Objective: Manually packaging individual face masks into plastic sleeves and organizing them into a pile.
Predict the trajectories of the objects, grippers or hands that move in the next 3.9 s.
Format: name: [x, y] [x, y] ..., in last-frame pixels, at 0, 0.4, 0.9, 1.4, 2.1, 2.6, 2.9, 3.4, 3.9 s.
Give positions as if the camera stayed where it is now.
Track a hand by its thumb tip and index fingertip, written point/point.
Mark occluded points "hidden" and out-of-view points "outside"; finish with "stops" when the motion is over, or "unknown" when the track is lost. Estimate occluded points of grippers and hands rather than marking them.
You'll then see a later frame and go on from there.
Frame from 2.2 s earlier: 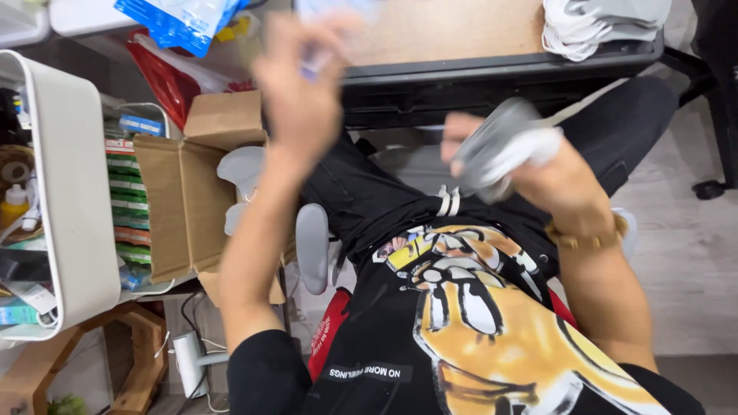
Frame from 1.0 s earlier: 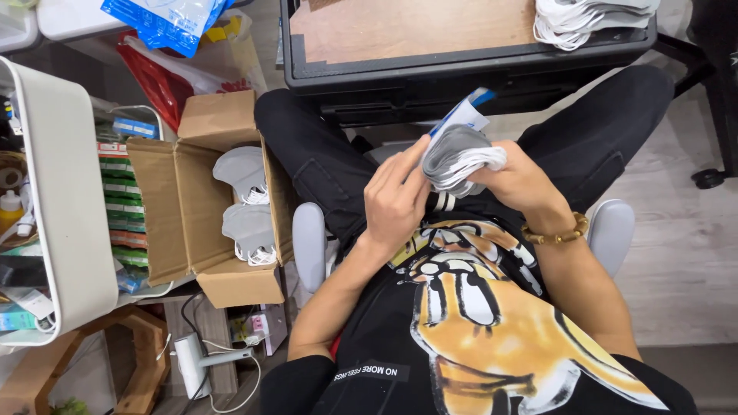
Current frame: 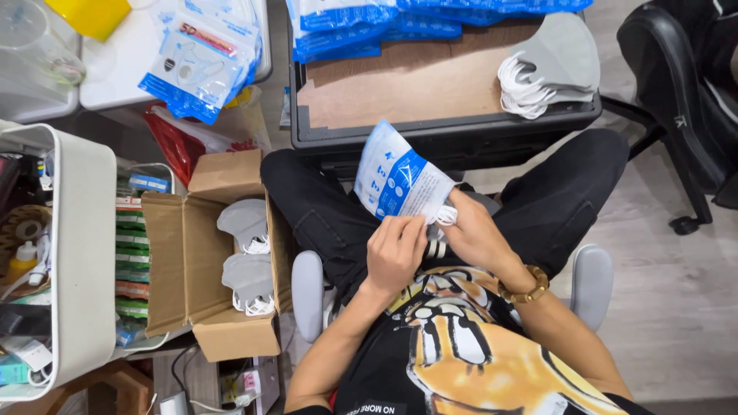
blue and white plastic sleeve: [399, 180] [399, 187] [409, 197] [420, 213] [436, 249] [444, 256] [483, 249] [409, 213] [433, 192]
left hand: [423, 222]/[423, 220] [423, 228]/[418, 229] [416, 227]/[402, 211] [424, 234]/[420, 211] [436, 247]/[425, 234] [439, 252]/[432, 262] [452, 270]/[434, 277] [417, 236]/[423, 261] [428, 235]/[409, 196]
right hand: [430, 216]/[428, 192] [441, 218]/[433, 198] [427, 217]/[419, 211] [437, 236]/[432, 210] [439, 238]/[435, 241] [432, 250]/[442, 256] [508, 227]/[517, 226] [434, 276]/[430, 187] [437, 231]/[431, 208]

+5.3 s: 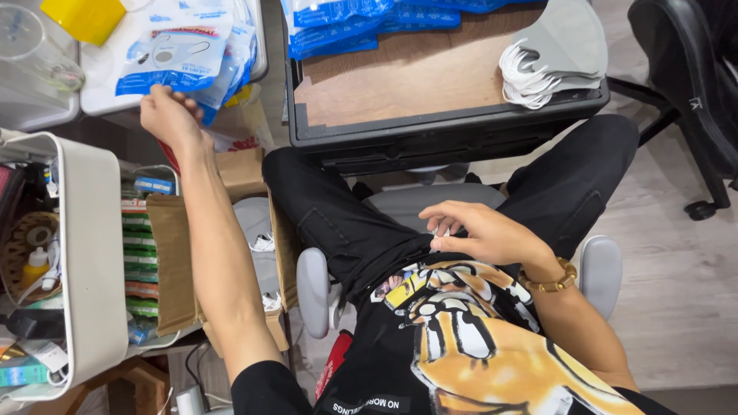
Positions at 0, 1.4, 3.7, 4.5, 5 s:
blue and white plastic sleeve: [175, 55] [197, 89] hidden hidden hidden
blue and white plastic sleeve: hidden hidden [197, 49] [203, 56] [172, 51]
left hand: [168, 88]/[168, 95] [199, 107]/[210, 122] [384, 67]/[383, 63] [229, 95]/[226, 93] [158, 72]/[155, 75]
right hand: [434, 245]/[423, 219] [417, 257]/[407, 234] unknown

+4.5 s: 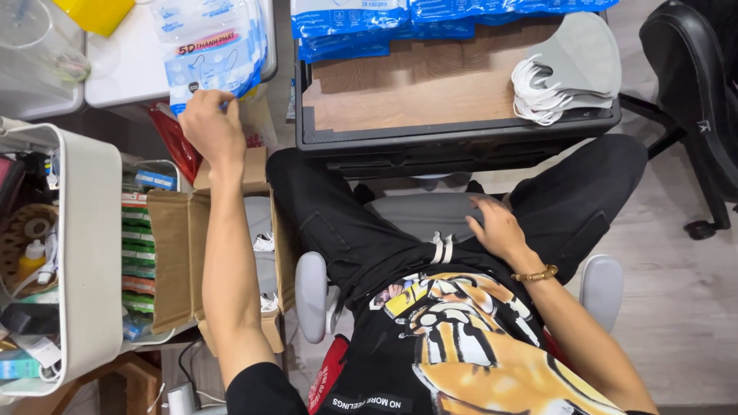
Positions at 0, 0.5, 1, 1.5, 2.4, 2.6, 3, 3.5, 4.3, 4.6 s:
blue and white plastic sleeve: [211, 62] [182, 63] [380, 116] [356, 107] stops
gray face mask: hidden hidden [582, 60] [582, 60] [580, 46] [576, 37] [504, 47] [453, 97] stops
left hand: [235, 101]/[232, 99] [166, 83]/[163, 86] [383, 159]/[391, 154] [376, 146]/[354, 111] [369, 104]/[347, 75] [369, 104]/[346, 75] [370, 103]/[348, 74] [371, 105]/[349, 79] stops
right hand: [468, 218]/[470, 200] [467, 216]/[468, 195] [466, 219]/[466, 198] [490, 195]/[488, 189] [578, 52]/[615, 29] [582, 39]/[600, 38] [507, 44]/[520, 19] [606, 39]/[630, 33] [601, 53]/[613, 37] [594, 62]/[605, 41]

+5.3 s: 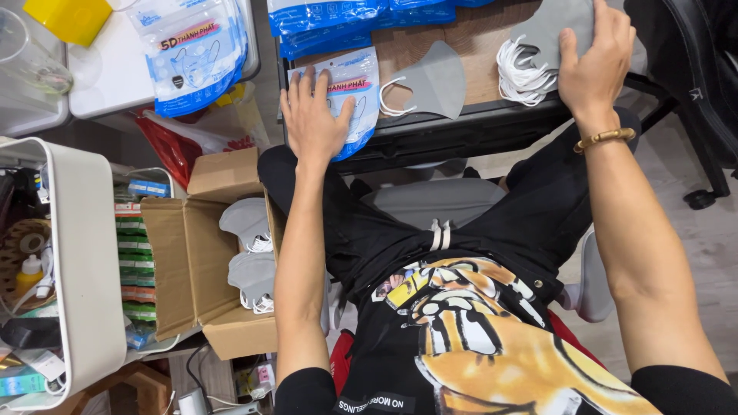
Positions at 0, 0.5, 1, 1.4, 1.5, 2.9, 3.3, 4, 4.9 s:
gray face mask: [560, 30] [558, 28] [560, 28] [558, 24] [558, 25] [463, 24] [426, 72] [431, 83] [431, 83]
right hand: [568, 31]/outside [564, 36]/[591, 8] [563, 37]/[591, 23] [586, 31]/[595, 31] [591, 30]/[593, 33] [497, 44]/[499, 49] [453, 77]/[456, 78] [550, 24]/[573, 9] [565, 21]/[582, 7]

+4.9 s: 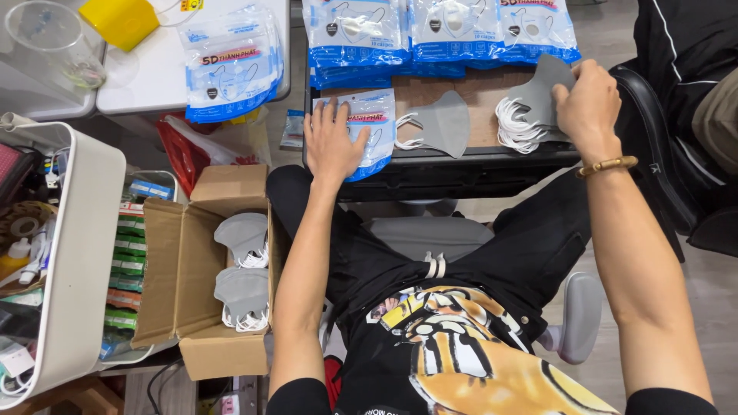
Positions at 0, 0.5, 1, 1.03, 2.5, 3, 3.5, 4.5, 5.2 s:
gray face mask: [544, 90] [492, 81] [438, 112] [438, 113] [442, 123] hidden hidden hidden hidden
gray face mask: hidden hidden [552, 96] [552, 96] [547, 91] [450, 82] [441, 119] stops
right hand: [558, 89]/[572, 79] [518, 72]/[512, 68] [459, 112]/[462, 110] [459, 112]/[462, 110] [552, 87]/[574, 71] [469, 82]/[474, 73] [456, 118]/[458, 106] [555, 107]/[576, 91] [550, 110]/[579, 81]

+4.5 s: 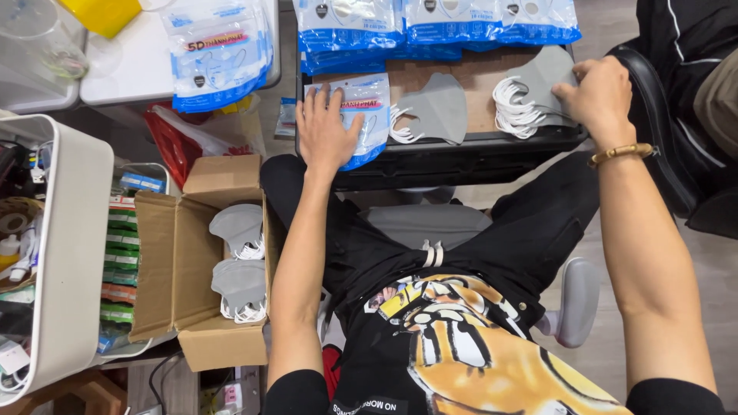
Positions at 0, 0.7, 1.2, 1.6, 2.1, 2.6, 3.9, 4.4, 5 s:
gray face mask: [547, 78] [550, 76] [517, 48] [432, 97] [439, 109] [439, 109] [439, 109] hidden hidden
gray face mask: hidden hidden hidden [559, 77] [559, 77] [547, 80] [531, 56] [436, 93] [437, 107]
right hand: [555, 88]/[577, 71] [550, 91]/[581, 60] [544, 54]/[543, 59] [453, 99]/[457, 102] [488, 79]/[504, 72] [553, 82]/[580, 65] [563, 56]/[576, 57] [450, 91]/[454, 95] [452, 102]/[465, 102]

